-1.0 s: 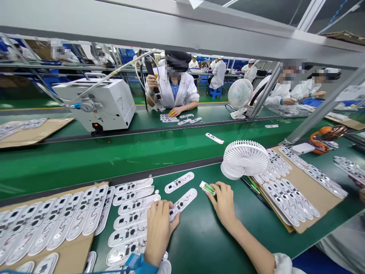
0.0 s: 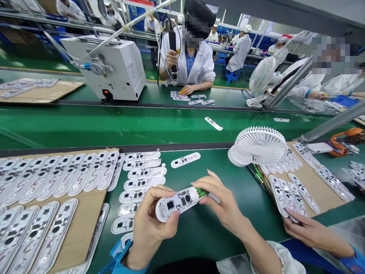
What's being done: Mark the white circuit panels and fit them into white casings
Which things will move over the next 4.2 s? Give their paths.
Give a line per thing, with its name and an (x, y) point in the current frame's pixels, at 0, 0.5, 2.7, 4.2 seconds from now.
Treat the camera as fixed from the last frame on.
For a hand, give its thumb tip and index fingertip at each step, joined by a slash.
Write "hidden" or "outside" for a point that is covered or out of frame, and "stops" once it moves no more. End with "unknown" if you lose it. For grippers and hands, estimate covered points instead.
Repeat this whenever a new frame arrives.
white battery holder with green batteries: (204, 193) (193, 193) (191, 160) (188, 193)
white oval circuit panel: (177, 204) (182, 190) hidden hidden
white oval circuit panel: (185, 160) (185, 160) (181, 162) (166, 198)
left hand: (178, 205)/(174, 199) (180, 188)/(174, 178) (123, 197)/(124, 188) (176, 202)/(170, 184)
right hand: (200, 199)/(192, 186) (190, 204)/(183, 193) (188, 166)/(187, 157) (189, 200)/(180, 184)

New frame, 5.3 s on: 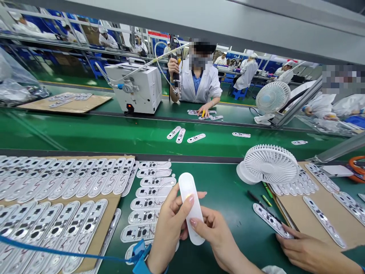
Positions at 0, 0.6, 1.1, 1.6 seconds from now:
white oval circuit panel: (191, 208) (214, 162) (211, 159) (212, 159)
white oval circuit panel: (174, 132) (166, 129) (161, 129) (172, 127)
white oval circuit panel: (181, 135) (181, 135) (170, 128) (182, 126)
white oval circuit panel: (196, 138) (196, 138) (196, 138) (188, 126)
left hand: (197, 192)/(194, 184) (173, 141)/(168, 134) (164, 133)/(160, 131) (171, 133)/(168, 131)
right hand: (191, 219)/(181, 223) (210, 163)/(204, 167) (210, 158)/(204, 164) (211, 159)/(205, 163)

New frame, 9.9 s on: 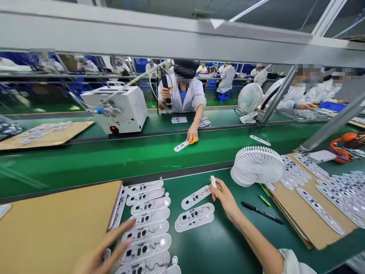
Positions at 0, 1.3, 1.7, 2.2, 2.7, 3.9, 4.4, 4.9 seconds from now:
white battery holder with green batteries: (213, 183) (208, 218) (201, 218) hidden hidden (194, 247) (212, 214) (208, 219)
white oval circuit panel: (196, 214) (185, 231) (190, 223) (194, 225) (194, 226) outside outside outside
left hand: (129, 233)/(131, 220) (187, 237)/(178, 229) (185, 218)/(176, 221) (193, 221)/(183, 193) (194, 219)/(183, 195) (11, 227)/(11, 221) (2, 222)/(6, 218) unknown
right hand: (210, 185)/(211, 180) (207, 225)/(195, 211) (205, 224)/(193, 212) (193, 239)/(186, 242) (193, 241)/(187, 245) (193, 249)/(189, 242) (207, 218)/(206, 209) (201, 232)/(204, 217)

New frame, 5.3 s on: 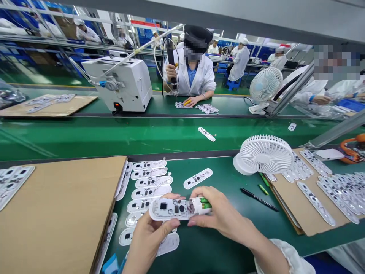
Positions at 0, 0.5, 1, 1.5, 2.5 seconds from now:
white battery holder with green batteries: (201, 205) (194, 203) (194, 209) (191, 215) (183, 227)
white oval circuit panel: (174, 209) (170, 214) (176, 206) (187, 205) (165, 215)
left hand: (180, 214)/(179, 198) (180, 217)/(174, 202) (183, 213)/(176, 196) (191, 202)/(185, 184) (160, 201)/(163, 189)
right hand: (187, 226)/(192, 204) (188, 216)/(183, 199) (187, 218)/(181, 195) (186, 215)/(179, 223) (182, 218)/(173, 227)

